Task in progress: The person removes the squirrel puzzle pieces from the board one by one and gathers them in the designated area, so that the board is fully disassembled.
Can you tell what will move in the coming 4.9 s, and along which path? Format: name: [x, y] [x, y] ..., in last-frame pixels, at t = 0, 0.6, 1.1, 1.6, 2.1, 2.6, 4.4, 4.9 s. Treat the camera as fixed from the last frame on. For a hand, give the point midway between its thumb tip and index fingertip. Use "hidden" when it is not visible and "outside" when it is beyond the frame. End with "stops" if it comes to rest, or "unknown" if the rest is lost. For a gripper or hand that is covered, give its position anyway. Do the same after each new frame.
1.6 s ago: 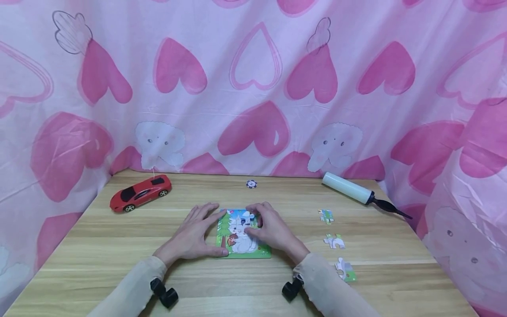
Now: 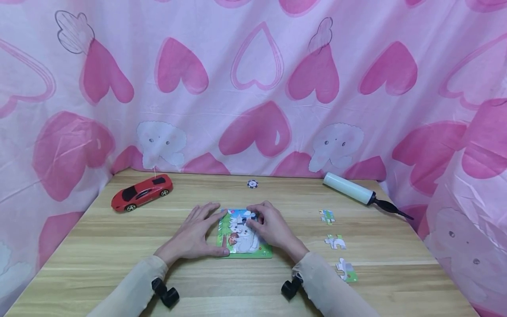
blue sky puzzle piece: [244, 216] [244, 215] [246, 211] [264, 191] [294, 187] [308, 198] [301, 214] [301, 214]
right hand: [247, 216] [247, 216] [249, 211] [268, 193] [299, 188] [313, 199] [306, 215] [305, 215]

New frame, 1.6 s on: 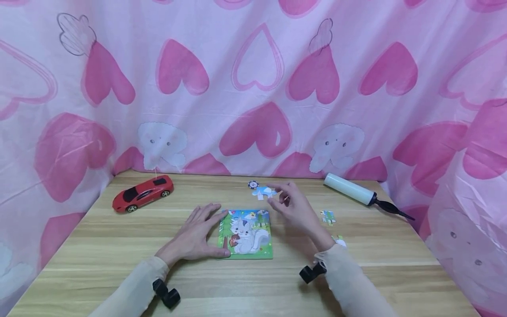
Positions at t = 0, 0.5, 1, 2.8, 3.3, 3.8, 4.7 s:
blue sky puzzle piece: [265, 192] [295, 187] [308, 198] [302, 215] stops
right hand: [268, 194] [299, 188] [314, 199] [306, 216] [306, 216] [304, 207] [277, 190]

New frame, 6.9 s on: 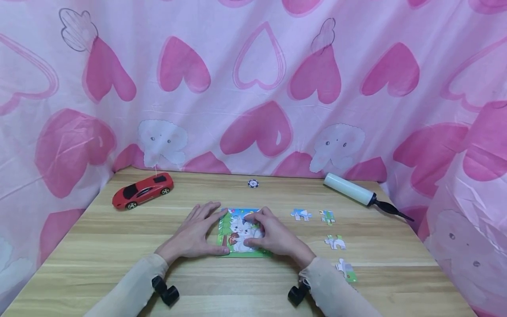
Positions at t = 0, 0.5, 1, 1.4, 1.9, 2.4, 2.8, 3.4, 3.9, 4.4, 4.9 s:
squirrel face puzzle piece: [245, 230] [245, 230] [245, 229] [245, 228] [249, 224] [255, 215] [259, 210] [266, 206] [284, 198] [300, 200] [304, 212]
right hand: [244, 231] [244, 231] [245, 229] [246, 228] [251, 224] [256, 214] [259, 209] [267, 203] [287, 196] [303, 198] [307, 211]

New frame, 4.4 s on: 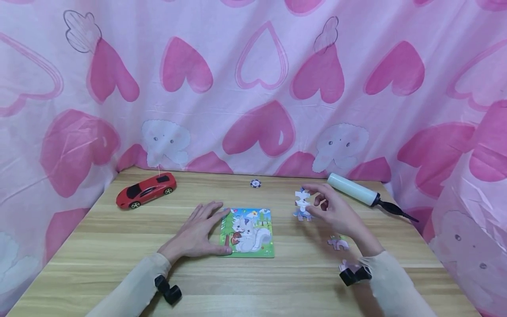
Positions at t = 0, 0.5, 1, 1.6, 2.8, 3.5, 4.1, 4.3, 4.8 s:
squirrel face puzzle piece: [303, 200] [306, 212] [309, 230] [310, 238] stops
right hand: [305, 198] [310, 211] [312, 230] [312, 237] [313, 233] [306, 212] [284, 208] [278, 210] [259, 222]

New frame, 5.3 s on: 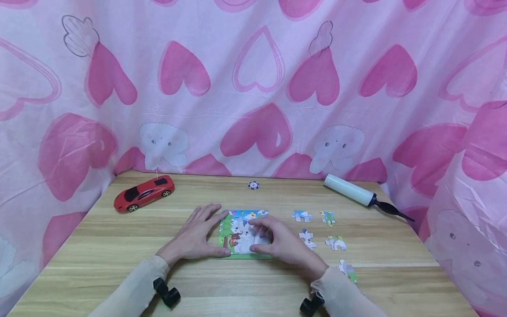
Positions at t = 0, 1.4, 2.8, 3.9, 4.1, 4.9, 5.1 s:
squirrel body puzzle piece: [245, 247] [247, 246] [263, 223] [317, 225] [320, 234] [315, 266] [315, 269]
right hand: [249, 237] [245, 249] [263, 225] [318, 227] [321, 236] [317, 269] [316, 272]

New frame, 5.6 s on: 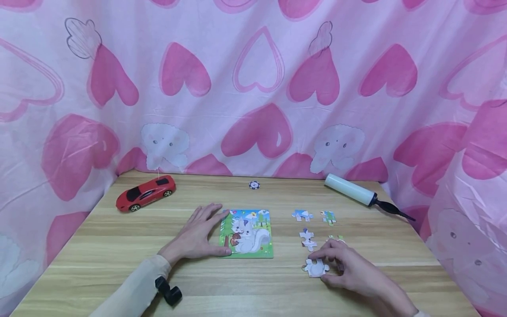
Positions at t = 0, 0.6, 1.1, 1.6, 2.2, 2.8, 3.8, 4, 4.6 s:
right hand: [315, 271] [315, 270] [315, 259] [307, 222] [278, 199] [261, 197] [245, 199] [241, 201] [233, 219]

